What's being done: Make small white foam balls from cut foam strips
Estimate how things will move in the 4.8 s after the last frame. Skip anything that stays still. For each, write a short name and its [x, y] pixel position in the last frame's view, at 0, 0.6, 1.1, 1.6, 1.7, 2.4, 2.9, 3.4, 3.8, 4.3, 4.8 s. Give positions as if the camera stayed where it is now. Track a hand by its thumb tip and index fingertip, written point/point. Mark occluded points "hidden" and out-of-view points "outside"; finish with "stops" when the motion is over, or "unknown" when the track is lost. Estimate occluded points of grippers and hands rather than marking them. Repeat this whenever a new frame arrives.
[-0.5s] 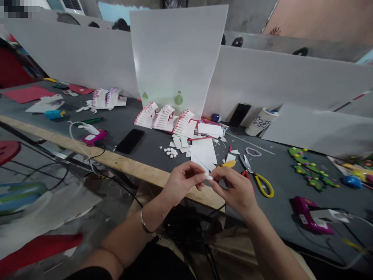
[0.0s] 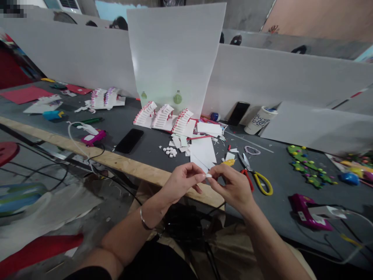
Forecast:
small white foam ball: [208, 176] [194, 181] [190, 158] [196, 152] [194, 152] [205, 143] [196, 152] [199, 156] stops
yellow hot glue gun: [229, 163] [229, 163] [226, 167] [246, 160] [244, 165] [257, 155] [221, 186] [222, 187] stops
left hand: [209, 177]/[205, 177] [194, 183]/[187, 184] [189, 160]/[189, 160] [194, 153]/[193, 152] [192, 154]/[192, 152] [205, 142]/[201, 145] [193, 153]/[194, 152] [195, 157]/[195, 159] stops
right hand: [211, 176]/[210, 179] [193, 183]/[193, 181] [227, 172]/[231, 171] [240, 165]/[233, 162] [235, 173]/[230, 167] [247, 150]/[242, 157] [212, 198]/[212, 193] [212, 197]/[217, 197] [211, 193]/[219, 199] [211, 191]/[217, 195] [209, 190]/[218, 198]

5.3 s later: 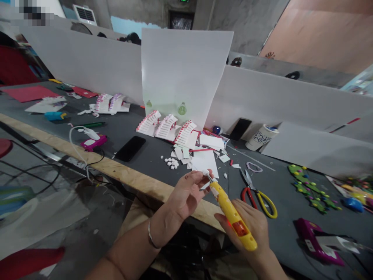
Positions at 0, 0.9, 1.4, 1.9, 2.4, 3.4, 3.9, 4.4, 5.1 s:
small white foam ball: [206, 173] [203, 166] [211, 174] [219, 184] [222, 185] [222, 198] [212, 184] [216, 188] [216, 192]
yellow hot glue gun: [232, 215] [233, 178] [231, 188] [244, 190] stops
left hand: [203, 174]/[200, 177] [200, 167]/[199, 167] [207, 174]/[206, 175] [216, 185]/[216, 183] [216, 186]/[216, 188] [221, 203]/[216, 192] [212, 188]/[209, 177] [218, 193]/[216, 184] [219, 195]/[217, 187]
right hand: [216, 210]/[226, 220] [222, 182]/[234, 188] [229, 189]/[230, 177] [225, 189]/[219, 182] [227, 189]/[223, 185] [225, 198]/[220, 197] [216, 196]/[216, 194] [222, 196]/[218, 199] [225, 200]/[219, 201]

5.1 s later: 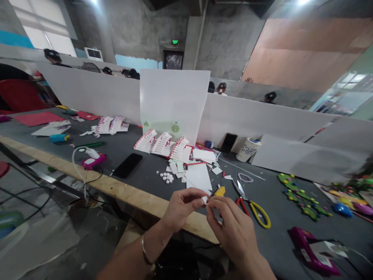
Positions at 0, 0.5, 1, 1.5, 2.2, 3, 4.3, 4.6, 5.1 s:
small white foam ball: [205, 200] [206, 208] [206, 205] [207, 210] [199, 195] [194, 191] [170, 194] [169, 194] hidden
left hand: [206, 202]/[206, 196] [208, 209]/[210, 204] [208, 207]/[210, 203] [207, 213]/[211, 210] [200, 198]/[197, 193] [195, 191]/[192, 191] [169, 195]/[171, 195] [166, 196]/[169, 197] [165, 193]/[167, 193]
right hand: [212, 207]/[207, 208] [215, 207]/[213, 211] [212, 209]/[210, 212] [208, 210]/[218, 216] [211, 197]/[206, 193] [201, 201]/[191, 194] [179, 197]/[175, 198] [173, 195]/[170, 197] [175, 187]/[171, 185]

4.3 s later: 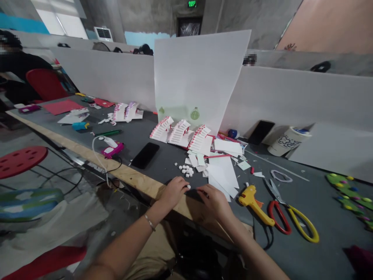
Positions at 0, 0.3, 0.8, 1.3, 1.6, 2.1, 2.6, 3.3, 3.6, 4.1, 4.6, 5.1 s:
white foam strip: [219, 189] [219, 189] [219, 189] [219, 189] [219, 189] [219, 189] [219, 189] [226, 178] [241, 167] [215, 189] [202, 198] [212, 199]
left hand: [188, 188]/[190, 188] [185, 189]/[188, 190] [183, 185]/[186, 185] [181, 178]/[183, 177] [180, 177]/[183, 176] [182, 178]/[184, 168] [177, 167]/[177, 169] [178, 167]/[181, 162] [178, 169]/[181, 168] [196, 179]/[194, 170] [191, 186]/[193, 185] [203, 191]/[207, 189]
right hand: [200, 191]/[195, 192] [193, 188]/[189, 190] [195, 180]/[190, 177] [198, 168]/[195, 168] [194, 182]/[190, 179] [192, 177]/[189, 171] [225, 186]/[226, 181] [233, 176]/[231, 173] [246, 173]/[243, 170] [223, 195]/[227, 205] [220, 198]/[215, 195] [215, 199]/[214, 198]

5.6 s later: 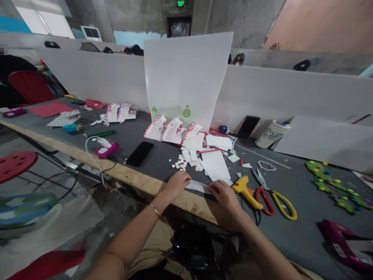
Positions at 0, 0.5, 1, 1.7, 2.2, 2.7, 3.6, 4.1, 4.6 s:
white foam strip: [198, 187] [199, 187] [200, 188] [200, 189] [202, 190] [215, 203] [217, 211] [228, 207] [229, 202]
left hand: [190, 182]/[191, 183] [186, 185]/[188, 185] [184, 185]/[187, 186] [182, 187]/[184, 188] [188, 185]/[188, 184] [211, 215]/[207, 206] [214, 195]/[215, 205] [178, 146]/[175, 141] [168, 143]/[166, 138]
right hand: [210, 187]/[209, 190] [215, 192]/[211, 195] [219, 195]/[211, 194] [222, 201]/[212, 199] [213, 192]/[213, 194] [220, 188]/[226, 193] [218, 186]/[209, 186] [225, 180]/[220, 181] [226, 180]/[220, 181]

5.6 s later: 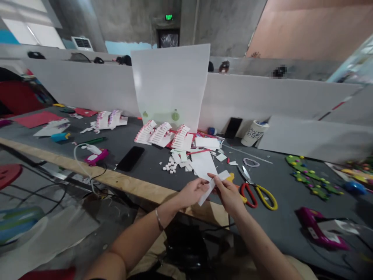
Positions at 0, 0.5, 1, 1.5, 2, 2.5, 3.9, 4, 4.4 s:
white foam strip: [211, 186] [208, 188] [205, 190] [203, 195] [204, 191] [196, 190] [188, 186] stops
left hand: [210, 184]/[212, 187] [205, 191]/[205, 196] [202, 193]/[197, 197] [211, 189]/[210, 199] [208, 192]/[206, 200] [188, 191]/[183, 195] [176, 181]/[176, 183] stops

